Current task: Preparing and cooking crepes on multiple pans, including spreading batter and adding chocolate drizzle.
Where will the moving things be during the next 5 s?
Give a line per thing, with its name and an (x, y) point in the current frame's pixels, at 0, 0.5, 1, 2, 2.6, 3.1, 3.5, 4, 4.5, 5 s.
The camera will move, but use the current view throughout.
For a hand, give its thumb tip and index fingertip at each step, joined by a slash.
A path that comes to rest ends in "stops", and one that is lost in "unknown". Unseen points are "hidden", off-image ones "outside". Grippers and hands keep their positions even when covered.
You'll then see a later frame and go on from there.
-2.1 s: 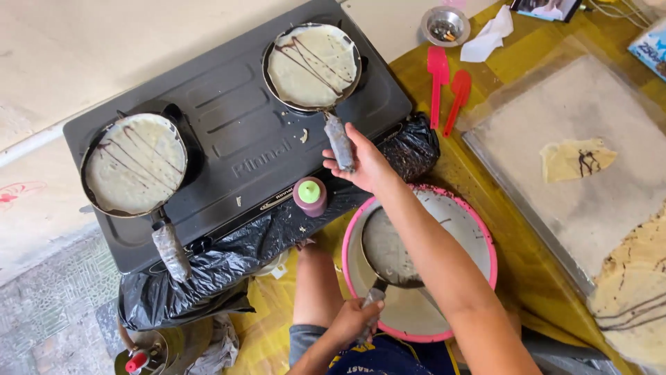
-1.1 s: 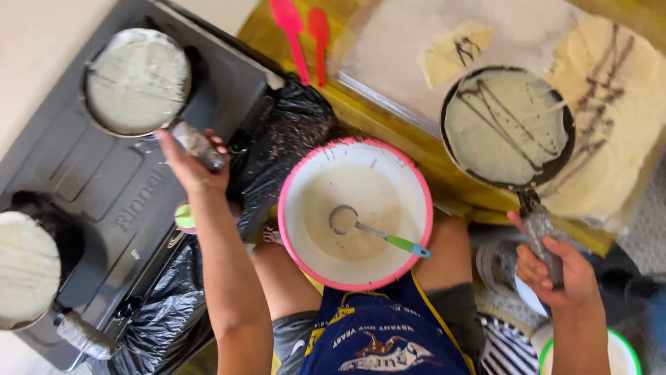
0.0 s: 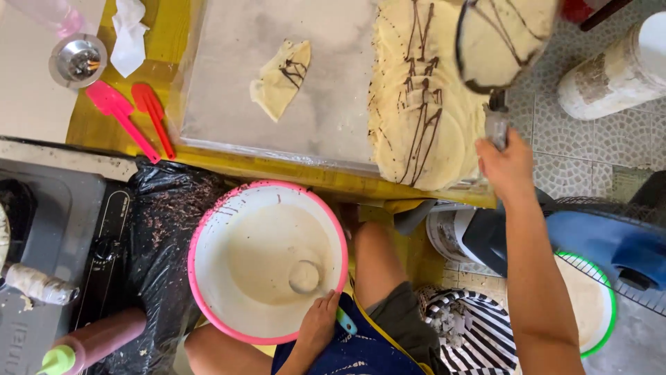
small frying pan with wrapped handle: (506, 37) (433, 19) (135, 222) (228, 321) (207, 319) outside (183, 339) (188, 325) (187, 330) (212, 310)
metal ladle with green handle: (321, 293) (333, 305) (333, 305) (333, 305) (333, 305) (324, 298) (317, 292) (304, 274) (300, 298) (267, 309)
chocolate squeeze bottle with green cap: (96, 341) (96, 341) (96, 341) (271, 326) (278, 317) (85, 350) (91, 343) stops
left hand: (329, 313)/(337, 291) (314, 330)/(322, 295) (266, 341)/(248, 287) outside outside outside outside outside outside (220, 368)/outside
right hand: (481, 144)/(492, 138) (485, 94)/(491, 55) (289, 261)/(282, 282) (258, 361)/(248, 306) (252, 343)/(254, 286) outside/(79, 330) (352, 293)/(346, 279) (339, 276)/(330, 269) (344, 294)/(332, 282) (343, 313)/(315, 286)

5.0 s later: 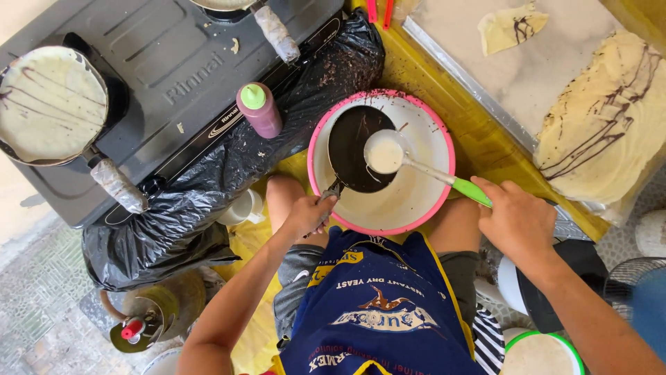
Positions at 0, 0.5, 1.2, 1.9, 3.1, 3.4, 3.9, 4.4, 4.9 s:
small frying pan with wrapped handle: (362, 149) (346, 114) (376, 90) (366, 152) (425, 141) (430, 129) (428, 113) (410, 160) (437, 148)
metal ladle with green handle: (425, 170) (430, 116) (417, 138) (424, 177) (442, 130) (452, 130) (447, 160) (438, 155) (463, 135)
left hand: (335, 196)/(326, 217) (323, 177)/(326, 196) (358, 174)/(362, 190) (330, 216)/(318, 228) (391, 221)/(388, 229) (389, 214)/(383, 219) (379, 196)/(373, 205) (375, 197)/(368, 214) (367, 215)/(361, 222)
right hand: (490, 209)/(475, 177) (489, 167)/(473, 144) (485, 188)/(469, 168) (441, 215)/(443, 192) (472, 188)/(484, 169) (479, 193)/(493, 173) (486, 215)/(497, 198) (467, 204)/(478, 189) (474, 198)/(487, 184)

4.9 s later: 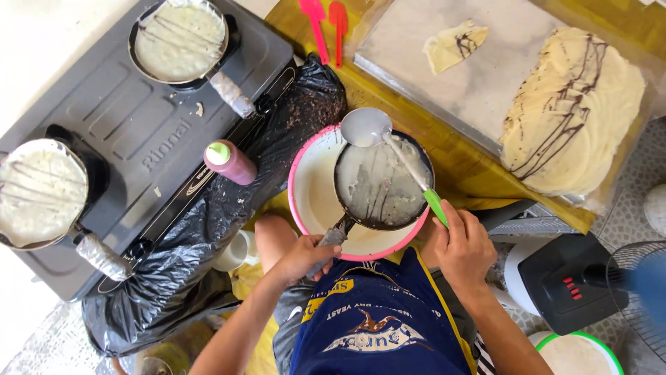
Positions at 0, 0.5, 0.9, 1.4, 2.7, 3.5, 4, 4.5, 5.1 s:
small frying pan with wrapped handle: (384, 179) (393, 178) (343, 172) (340, 144) (27, 240) (46, 191) stops
small frying pan with wrapped handle: (38, 194) (38, 194) (38, 194) (38, 194) (26, 125) (656, 99) outside (646, 12) (168, 177)
metal ladle with green handle: (404, 165) (429, 147) (424, 201) (400, 214) hidden (402, 234) stops
left hand: (340, 248)/(337, 256) (342, 247)/(342, 257) (304, 248)/(293, 257) (303, 245)/(295, 250) (75, 295)/(97, 296) unknown
right hand: (435, 218)/(444, 203) (454, 209)/(467, 196) (447, 233)/(455, 224) (419, 243)/(423, 225) (94, 206)/(88, 206) (566, 196)/(574, 203) (618, 137)/(648, 118) (646, 110)/outside (285, 198)/(282, 204)

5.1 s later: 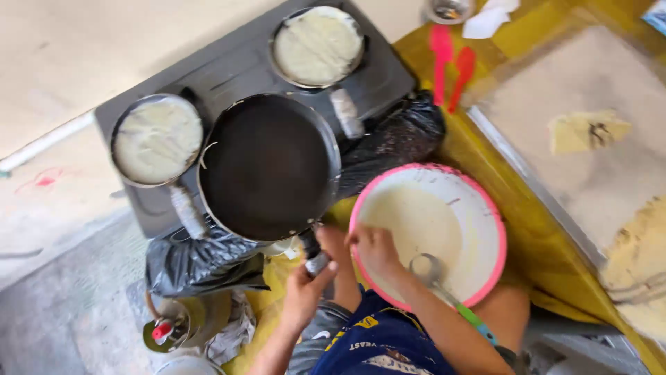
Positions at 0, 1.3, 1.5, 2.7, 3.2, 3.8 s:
small frying pan with wrapped handle: (268, 167) (381, 238) (286, 189) (360, 233) (396, 228) (398, 207)
metal ladle with green handle: (450, 298) (450, 298) (450, 298) (430, 283) (466, 287) (476, 243)
chocolate squeeze bottle with green cap: hidden (461, 296) (395, 191) (307, 175) stops
left hand: (337, 268)/(333, 262) (365, 306)/(358, 311) (302, 286)/(292, 296) (331, 307)/(316, 315) (351, 269)/(329, 273) (366, 250)/(361, 268)
right hand: (360, 223)/(353, 226) (438, 296)/(444, 249) (377, 209)/(406, 167) (461, 310)/(461, 301) (527, 340)/(516, 307) (533, 304)/(522, 277)

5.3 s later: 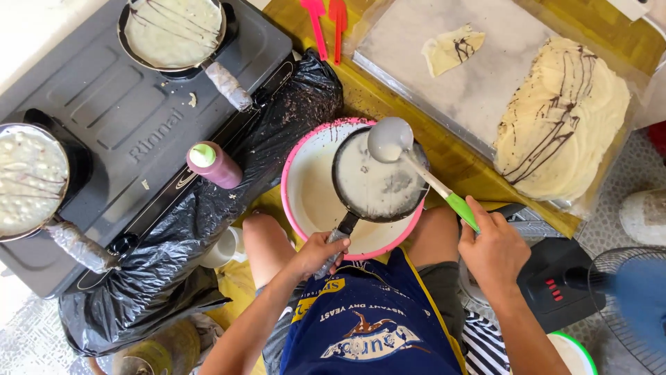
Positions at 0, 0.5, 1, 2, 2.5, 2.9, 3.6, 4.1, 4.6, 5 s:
small frying pan with wrapped handle: (173, 29) (173, 29) (173, 29) outside (389, 13) (611, 70) (605, 55) outside (61, 207) (187, 215)
small frying pan with wrapped handle: (381, 174) (333, 187) (351, 185) (302, 134) (169, 21) (176, 31) stops
metal ladle with green handle: (427, 177) (414, 197) (389, 226) stops
chocolate squeeze bottle with green cap: (214, 165) (214, 165) (214, 165) (214, 165) (214, 165) (214, 165) (214, 165) (214, 165) (214, 165) (293, 197)
left hand: (351, 241)/(345, 251) (311, 239)/(302, 250) (302, 240)/(290, 243) (301, 199)/(303, 213) (215, 69)/(232, 83) (222, 111)/(261, 125) (353, 216)/(360, 239) (396, 206)/(384, 185) (203, 286)/(201, 297) (243, 287)/(245, 306)
right hand: (465, 220)/(468, 199) (448, 225)/(450, 209) (411, 241)/(406, 239) (203, 61)/(199, 73) (446, 128)/(422, 118) (558, 174)/(553, 158) (613, 139)/(631, 103) (487, 113)/(499, 120) (226, 194)/(236, 146) (269, 223)/(283, 170)

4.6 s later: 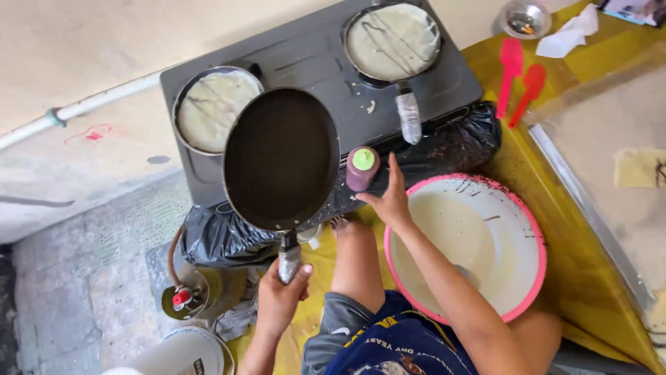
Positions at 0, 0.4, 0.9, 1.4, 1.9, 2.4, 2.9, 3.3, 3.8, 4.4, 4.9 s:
small frying pan with wrapped handle: (281, 158) (350, 203) (476, 264) (405, 191) (310, 176) (418, 217) (434, 227) (452, 225) (448, 205) (489, 199) (497, 241)
metal ladle with green handle: (468, 279) (468, 279) (468, 279) (468, 279) (468, 279) (471, 280) (484, 286) (512, 280) (532, 243) (521, 255) (534, 251)
chocolate squeeze bottle with green cap: (362, 169) (429, 235) (527, 325) (498, 211) (425, 184) (369, 164) stops
left hand: (314, 265)/(307, 273) (337, 283)/(329, 300) (427, 317)/(411, 326) (374, 281)/(367, 288) (331, 282)/(329, 284) (375, 291)/(359, 299) (377, 278)/(353, 277) (411, 262)/(394, 275) (406, 249)/(399, 269) (448, 255)/(443, 274) (442, 275)/(423, 284)
right hand: (361, 196)/(390, 160) (398, 246)/(428, 204) (501, 324)/(526, 291) (470, 216)/(508, 189) (406, 227)/(424, 214) (494, 313)/(493, 304) (529, 332)/(524, 312) (560, 339)/(566, 323) (575, 311)/(577, 284) (568, 323)/(567, 301) (557, 308)/(568, 290)

